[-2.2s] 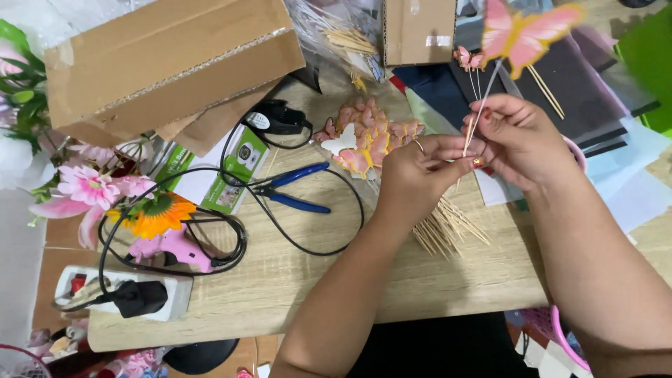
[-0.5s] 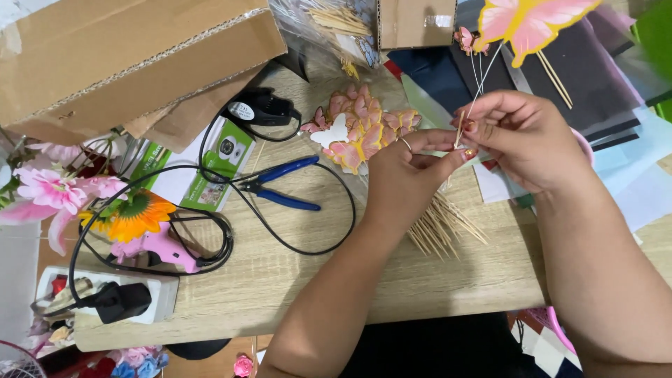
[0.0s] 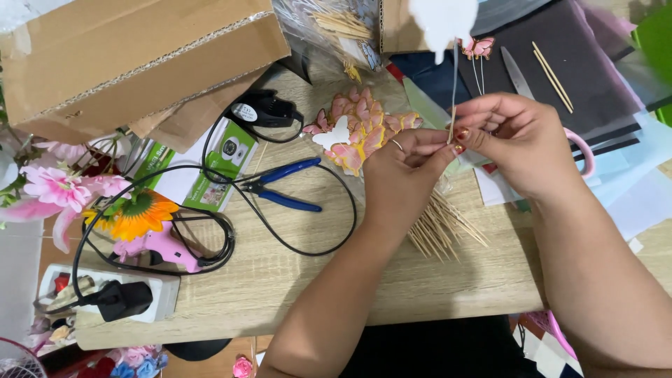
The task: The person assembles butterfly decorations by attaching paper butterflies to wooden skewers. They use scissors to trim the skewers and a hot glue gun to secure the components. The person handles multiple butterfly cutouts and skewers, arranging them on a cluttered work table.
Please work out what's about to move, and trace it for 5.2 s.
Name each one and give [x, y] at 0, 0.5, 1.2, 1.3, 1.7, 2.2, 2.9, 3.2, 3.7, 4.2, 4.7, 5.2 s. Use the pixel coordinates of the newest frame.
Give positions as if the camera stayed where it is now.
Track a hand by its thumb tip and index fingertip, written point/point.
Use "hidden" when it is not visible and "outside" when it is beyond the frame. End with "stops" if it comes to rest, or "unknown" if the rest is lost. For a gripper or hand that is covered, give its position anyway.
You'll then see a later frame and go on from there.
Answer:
large pink paper butterfly on a wire: [443, 21] [485, 13] [490, 17] [485, 15] [479, 14] [504, 16] [519, 17] [483, 12] [521, 13] outside outside outside
right hand: [458, 135]/[456, 112] [457, 128]/[451, 117] [459, 130]/[462, 116] [459, 128]/[460, 114] [459, 122]/[452, 112] [460, 119]/[457, 112] [458, 127]/[462, 120] [458, 122]/[459, 109] [467, 115]/[461, 111] [449, 124]/[454, 118] [462, 119]/[464, 111] [474, 111]/[463, 106]

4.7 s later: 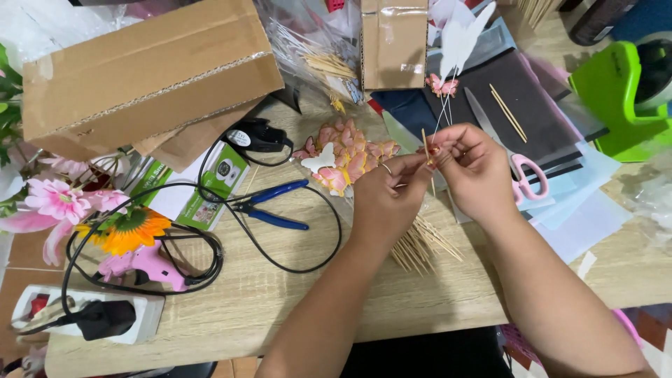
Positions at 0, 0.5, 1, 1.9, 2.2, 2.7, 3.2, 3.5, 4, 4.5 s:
large pink paper butterfly on a wire: [460, 42] [416, 44] [462, 32] [433, 34] [439, 40] [442, 32] [448, 30] [381, 68] [365, 76] [361, 78]
short wooden skewer: [428, 158] [426, 155] [431, 153] [426, 153] [427, 154] [432, 155] [386, 145] [369, 137] [354, 135] [357, 135]
left hand: [429, 166]/[426, 158] [426, 161]/[427, 156] [434, 168]/[426, 158] [423, 164]/[427, 156] [422, 162]/[426, 155] [424, 168]/[426, 161] [407, 147]/[395, 172] [413, 142]/[382, 165] [405, 135]/[375, 160] [407, 136]/[375, 162]
right hand: [433, 144]/[434, 138] [442, 137]/[433, 134] [433, 144]/[435, 139] [429, 146]/[430, 138] [437, 138]/[431, 137] [437, 142]/[435, 142] [445, 135]/[443, 138] [418, 162]/[423, 164] [415, 185]/[417, 171] [419, 171]/[425, 156]

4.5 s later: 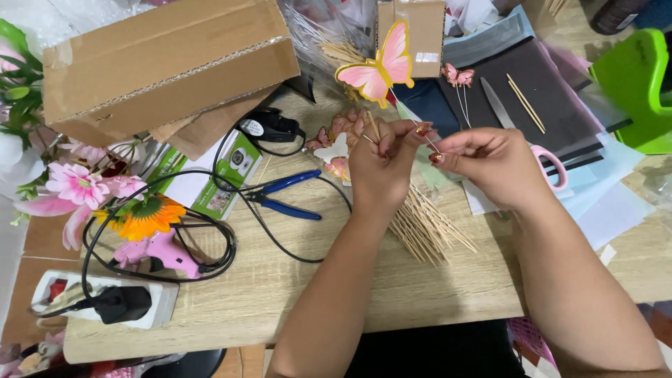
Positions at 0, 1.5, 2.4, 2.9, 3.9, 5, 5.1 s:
large pink paper butterfly on a wire: [378, 67] [378, 74] [372, 75] [375, 76] [364, 89] [361, 77] [361, 85]
short wooden skewer: [374, 126] [378, 130] [371, 128] [373, 127] [397, 135] [400, 132] [403, 130]
left hand: [425, 126]/[392, 153] [420, 128]/[390, 158] [417, 126]/[385, 155] [413, 126]/[385, 156] [442, 138]/[412, 159] [443, 143]/[422, 156] [438, 146]/[413, 159]
right hand: [435, 163]/[441, 148] [432, 158]/[436, 144] [436, 167]/[434, 155] [441, 154]/[436, 141] [442, 161]/[450, 147] [451, 161]/[487, 138] [450, 160]/[486, 138]

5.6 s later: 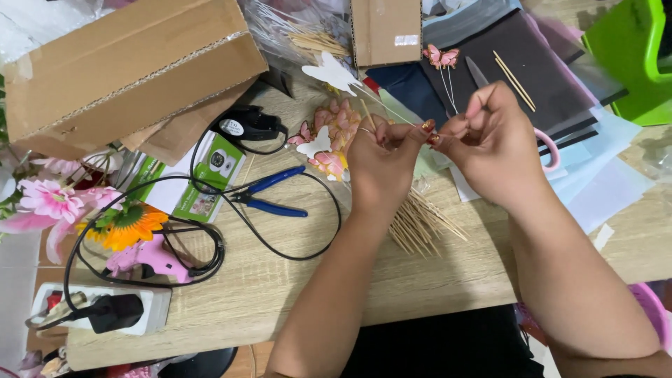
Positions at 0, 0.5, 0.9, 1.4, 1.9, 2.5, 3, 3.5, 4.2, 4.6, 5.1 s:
large pink paper butterfly on a wire: [332, 73] [318, 78] [319, 76] [322, 75] [316, 77] [311, 87] [313, 86] [320, 79] [323, 76] [347, 65] [360, 64]
short wooden skewer: [369, 116] [363, 115] [365, 116] [367, 116] [363, 118] [361, 115] [360, 115] [368, 118] [339, 120] [353, 117] [362, 116]
left hand: [426, 128]/[425, 137] [416, 124]/[378, 144] [418, 121]/[390, 144] [414, 124]/[385, 140] [415, 123]/[382, 140] [415, 121]/[382, 143] [414, 121]/[377, 147] [412, 128]/[387, 145] [389, 109]/[364, 136] [399, 121]/[395, 125] [407, 125]/[377, 144]
right hand: [439, 137]/[471, 117] [426, 146]/[431, 135] [426, 130]/[434, 136] [431, 136]/[435, 129] [427, 135]/[433, 132] [434, 139]/[432, 133] [435, 135]/[426, 136] [430, 145]/[429, 139] [432, 137]/[433, 135] [424, 143]/[422, 137] [422, 155]/[424, 150]

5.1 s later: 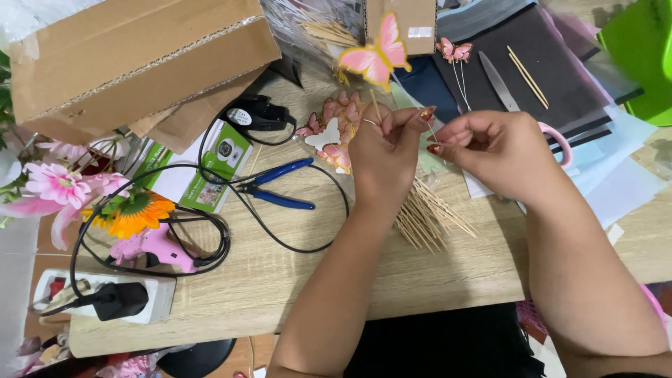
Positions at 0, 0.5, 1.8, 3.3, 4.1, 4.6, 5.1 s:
large pink paper butterfly on a wire: [378, 53] [462, 24] [460, 45] stops
short wooden skewer: [376, 107] [423, 113] [447, 130] [520, 67] [519, 78] stops
bunch of pink butterfly picks on skewers: [342, 139] [342, 139] [342, 139] [342, 139] [408, 177] [404, 184] [413, 178]
left hand: [421, 118]/[391, 136] [424, 123]/[431, 146] [451, 126]/[447, 121] [416, 140]/[426, 123] [399, 152]/[395, 122] [400, 139]/[390, 113] [418, 132]/[403, 111]
right hand: [435, 149]/[436, 144] [505, 104]/[501, 105] [458, 139]/[458, 125] [538, 80]/[527, 74] [421, 177]/[425, 164] [406, 171]/[409, 167] [420, 178]/[414, 172]

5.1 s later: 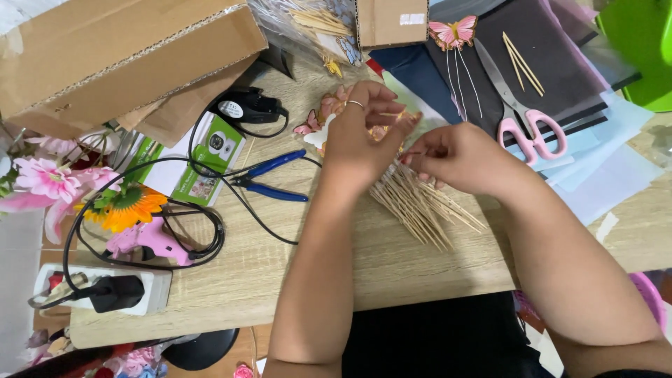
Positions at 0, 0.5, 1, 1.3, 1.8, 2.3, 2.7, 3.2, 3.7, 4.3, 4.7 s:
bunch of pink butterfly picks on skewers: [393, 166] [393, 161] [392, 164] [397, 160] [413, 163] [420, 163] [417, 169] [422, 165] [427, 165] [416, 161] [422, 168]
small pink butterfly pick on a skewer: hidden hidden hidden hidden [416, 148] [431, 158] [443, 154] [449, 138] [474, 123] [457, 176] [483, 161]
left hand: [408, 122]/[394, 100] [372, 133]/[380, 117] [374, 129]/[380, 115] [385, 132]/[386, 115] [406, 146]/[394, 115] [407, 161]/[414, 149] [416, 156]/[417, 168] [418, 173]/[416, 178] [430, 184]/[420, 180] [401, 135]/[406, 112] [423, 151]/[426, 121]
right hand: [412, 169]/[408, 163] [412, 152]/[413, 142] [400, 153]/[407, 147] [404, 152]/[410, 147] [426, 157]/[417, 135] [431, 152]/[434, 134] [448, 140]/[446, 134] [452, 124]/[448, 121] [471, 113]/[463, 99] [454, 173]/[442, 153] [488, 170]/[468, 155]

